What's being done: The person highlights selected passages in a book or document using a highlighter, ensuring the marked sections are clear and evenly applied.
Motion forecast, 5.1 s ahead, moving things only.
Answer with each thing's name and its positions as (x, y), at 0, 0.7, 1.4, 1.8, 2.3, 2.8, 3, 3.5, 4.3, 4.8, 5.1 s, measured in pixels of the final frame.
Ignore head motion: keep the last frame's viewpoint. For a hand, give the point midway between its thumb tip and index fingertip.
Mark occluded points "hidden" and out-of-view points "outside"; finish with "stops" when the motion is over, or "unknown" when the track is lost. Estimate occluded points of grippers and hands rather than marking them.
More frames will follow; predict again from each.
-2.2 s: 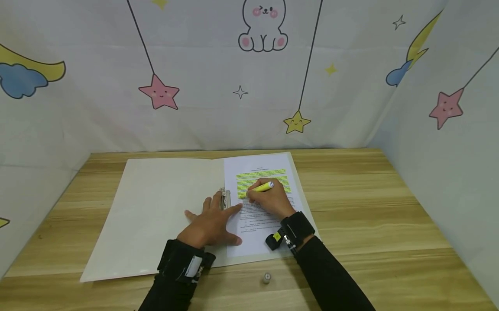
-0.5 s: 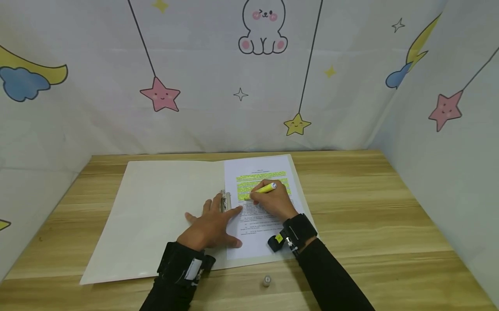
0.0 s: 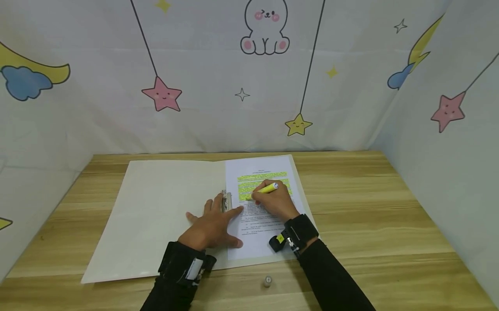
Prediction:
yellow highlighter: (267, 189) (269, 188) (271, 188) (271, 187) (273, 188) (274, 187) (274, 187) (274, 187) (276, 186) stops
right hand: (250, 195) (252, 194) (254, 194) (255, 194) (256, 194) (257, 193) (258, 193) (258, 193) stops

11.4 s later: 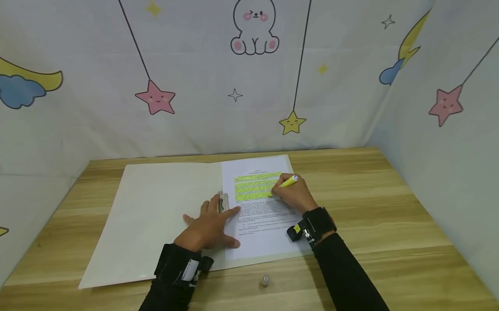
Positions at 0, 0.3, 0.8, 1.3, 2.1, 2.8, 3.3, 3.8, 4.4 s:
yellow highlighter: (287, 183) (288, 182) (289, 183) (291, 182) (294, 182) (296, 181) stops
right hand: (271, 191) (271, 190) (272, 190) (274, 189) (277, 189) (278, 189) stops

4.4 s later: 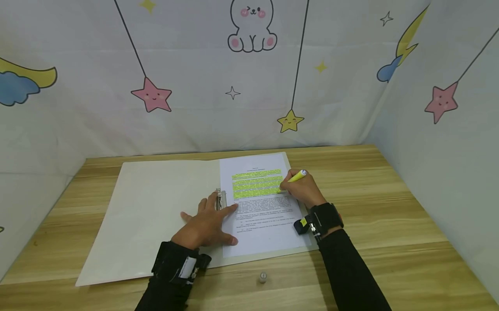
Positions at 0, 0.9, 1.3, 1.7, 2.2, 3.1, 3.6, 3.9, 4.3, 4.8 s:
yellow highlighter: (296, 178) (298, 178) (299, 178) (300, 178) (302, 177) (304, 176) (304, 176) (311, 171) (267, 177) (254, 186)
right hand: (279, 186) (281, 186) (282, 186) (283, 186) (285, 186) (286, 185) (287, 184) (289, 176) (246, 179) (236, 191)

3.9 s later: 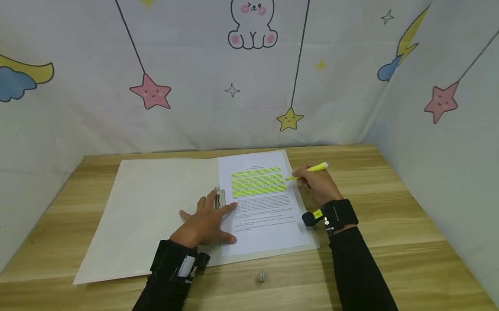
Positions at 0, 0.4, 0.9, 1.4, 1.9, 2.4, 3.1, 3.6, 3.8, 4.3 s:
yellow highlighter: (310, 170) (266, 176) (254, 184) (252, 186) stops
right hand: (288, 175) (246, 177) (235, 190) stops

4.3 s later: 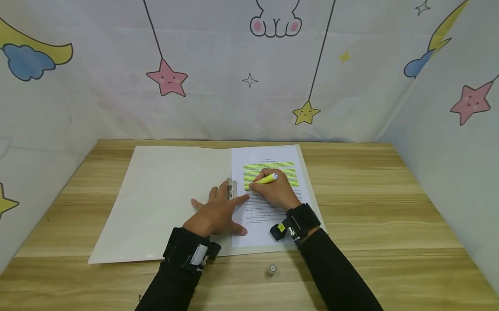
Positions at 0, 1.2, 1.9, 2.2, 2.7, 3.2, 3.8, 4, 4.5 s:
yellow highlighter: (264, 181) (266, 180) (268, 180) (268, 179) (269, 179) (271, 179) (273, 178) stops
right hand: (248, 185) (251, 186) (253, 185) (253, 186) (255, 185) (256, 185) (258, 184) stops

